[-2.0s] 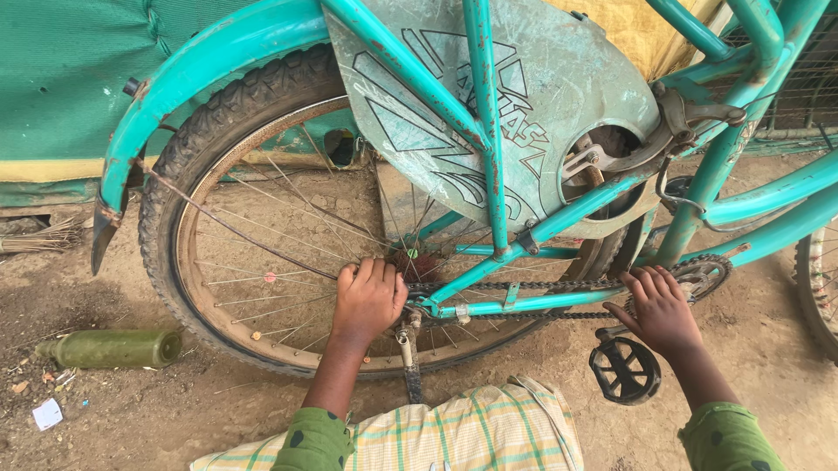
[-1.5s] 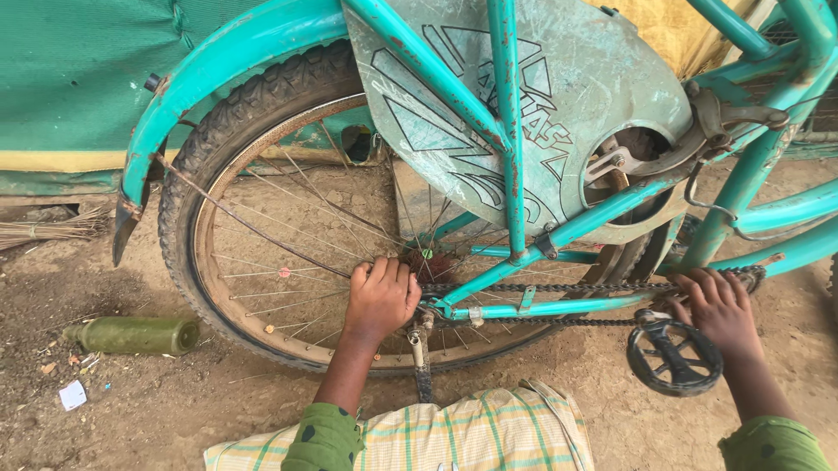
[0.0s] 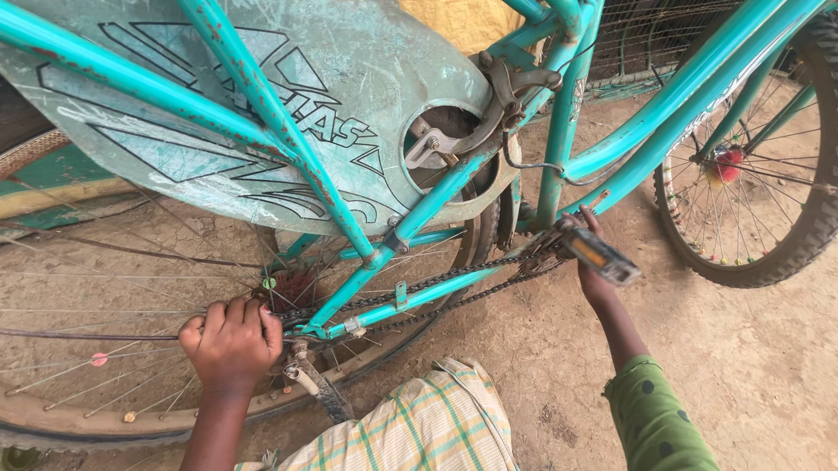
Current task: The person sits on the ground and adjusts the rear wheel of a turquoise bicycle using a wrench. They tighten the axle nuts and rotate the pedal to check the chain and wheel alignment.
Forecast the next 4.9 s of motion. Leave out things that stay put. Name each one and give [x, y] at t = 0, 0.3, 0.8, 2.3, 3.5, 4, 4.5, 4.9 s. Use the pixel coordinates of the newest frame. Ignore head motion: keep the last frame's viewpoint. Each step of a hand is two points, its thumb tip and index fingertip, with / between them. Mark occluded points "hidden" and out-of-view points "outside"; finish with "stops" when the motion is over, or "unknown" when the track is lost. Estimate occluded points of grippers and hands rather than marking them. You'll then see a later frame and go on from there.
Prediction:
black bicycle pedal on its crank: [600, 256] [552, 290] [534, 300] [539, 332] [513, 318] [612, 235] [678, 237] [639, 276]
left hand: [260, 305]/[252, 311] [255, 305]/[248, 315] [251, 305]/[242, 321] [242, 309]/[233, 319] [252, 308]/[245, 320] [258, 311]/[250, 317] [260, 309]/[253, 321] [250, 311]/[243, 321]
right hand: [573, 246]/[583, 212] [550, 255]/[567, 220] [547, 254]/[540, 257] [526, 358]/[546, 308] [500, 350]/[518, 288] [604, 270]/[599, 208] [650, 275]/[660, 218] [612, 312]/[637, 268]

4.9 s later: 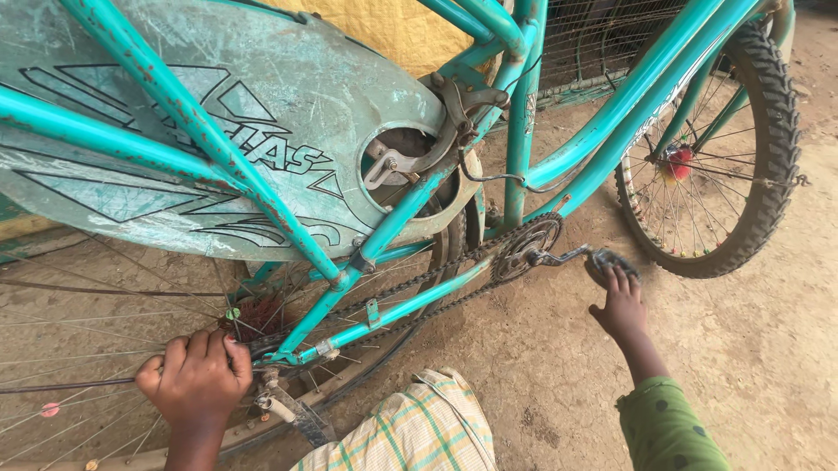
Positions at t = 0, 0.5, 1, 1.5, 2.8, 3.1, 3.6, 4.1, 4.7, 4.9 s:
black bicycle pedal on its crank: [611, 271] [546, 330] [498, 352] [498, 328] [558, 267] [607, 232] [614, 229] [615, 230] [626, 228] [629, 228]
left hand: [224, 340]/[218, 350] [221, 339]/[213, 354] [209, 342]/[203, 358] [211, 344]/[201, 360] [224, 345]/[215, 364] [223, 347]/[213, 363] stops
right hand: [588, 308]/[608, 263] [532, 349]/[556, 322] [521, 353]/[515, 347] [551, 318]/[527, 311] [605, 270]/[566, 278] [648, 234]/[619, 233] [631, 239]/[660, 222] [598, 262]/[599, 234] [605, 265]/[610, 232] [607, 266]/[611, 231]

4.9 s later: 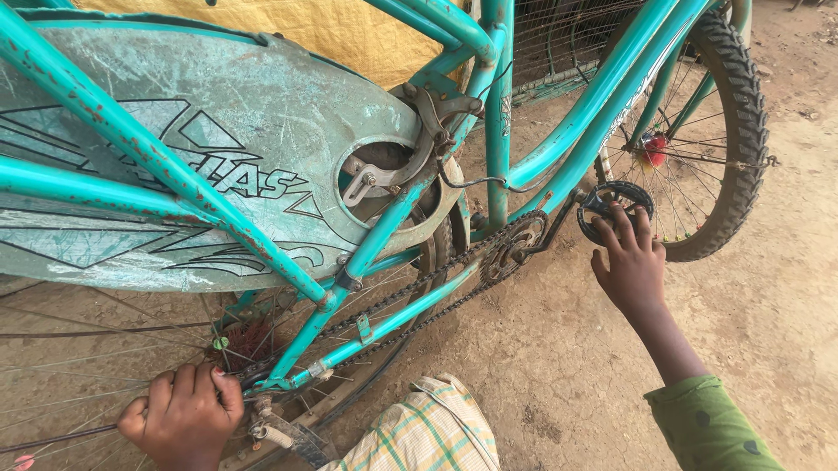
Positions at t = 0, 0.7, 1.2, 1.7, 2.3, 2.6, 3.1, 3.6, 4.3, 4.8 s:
black bicycle pedal on its crank: [615, 213] [622, 228] [577, 289] [516, 342] [501, 333] [518, 307] [604, 221] [627, 213] [613, 259] [538, 335]
left hand: [211, 372]/[204, 385] [217, 376]/[211, 375] [215, 376]/[206, 380] [214, 370]/[206, 379] [225, 369]/[219, 377] [228, 369]/[220, 374] [233, 370]/[224, 373] stops
right hand: [598, 253]/[599, 218] [603, 264]/[609, 228] [562, 315]/[581, 283] [518, 340]/[525, 324] [532, 317]/[513, 324] [563, 295]/[529, 310] [658, 252]/[613, 237] [663, 222]/[666, 221] [578, 263]/[617, 247] [544, 285]/[557, 302]

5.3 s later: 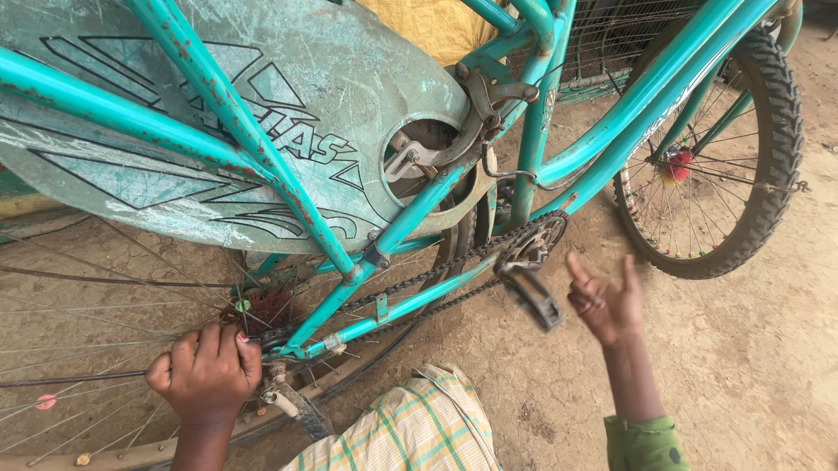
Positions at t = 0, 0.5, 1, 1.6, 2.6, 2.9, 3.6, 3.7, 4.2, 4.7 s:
black bicycle pedal on its crank: [532, 298] [551, 277] [579, 255] [608, 237] [604, 232] [605, 233] [647, 219] [650, 223] [594, 298] [579, 256]
right hand: [630, 249]/[565, 248] [606, 282]/[568, 295] [661, 267]/[609, 266] [659, 242]/[692, 223] [676, 238]/[620, 229] [598, 250]/[624, 233] [615, 249]/[656, 222] [620, 248]/[662, 221] [581, 291]/[608, 293] [628, 298]/[581, 274]

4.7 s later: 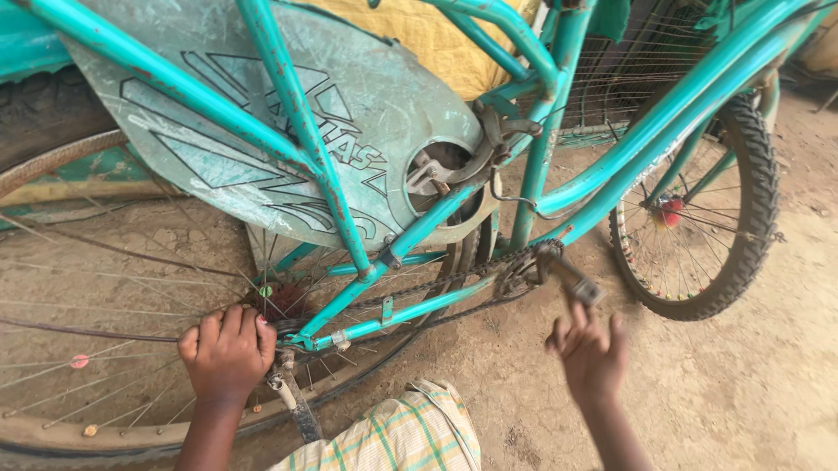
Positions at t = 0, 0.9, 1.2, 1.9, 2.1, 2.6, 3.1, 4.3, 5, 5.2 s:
black bicycle pedal on its crank: [574, 280] [606, 313] [605, 310] [535, 356] [587, 309] [528, 319] [634, 271] [644, 266] stops
left hand: [257, 317]/[249, 319] [264, 326]/[254, 331] [266, 327]/[256, 337] [262, 329]/[252, 327] [263, 324]/[252, 322] [267, 313]/[256, 313] [258, 320]/[247, 324] [261, 320]/[252, 329] [264, 315]/[250, 324] [269, 313]/[248, 322]
right hand: [617, 322]/[574, 297] [551, 346]/[580, 322] [581, 326]/[606, 299] [555, 324]/[544, 336] [654, 299]/[578, 292] [588, 287]/[569, 283] [544, 274]/[579, 243] [443, 325]/[437, 306] [306, 357]/[291, 293] [306, 352]/[290, 290]

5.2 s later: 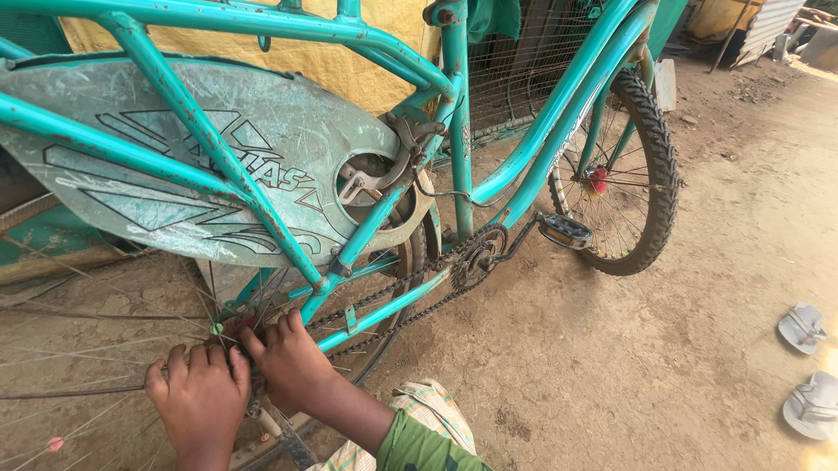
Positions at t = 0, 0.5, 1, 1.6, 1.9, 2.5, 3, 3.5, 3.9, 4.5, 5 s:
left hand: [233, 350]/[213, 364] [260, 368]/[226, 358] [263, 367]/[230, 356] [263, 372]/[230, 364] [262, 375]/[228, 366] [265, 367]/[232, 360] [264, 367]/[229, 357] [266, 369]/[227, 352] [261, 370]/[219, 335] [263, 371]/[199, 322] [264, 371]/[206, 320]
right hand: [278, 381]/[250, 325] [264, 400]/[255, 323] [270, 391]/[249, 321] [263, 395]/[253, 331] [263, 390]/[251, 330] [265, 377]/[254, 325] [266, 378]/[256, 323] [258, 385]/[235, 321] [260, 383]/[238, 326] [265, 382]/[245, 309] [264, 383]/[245, 307]

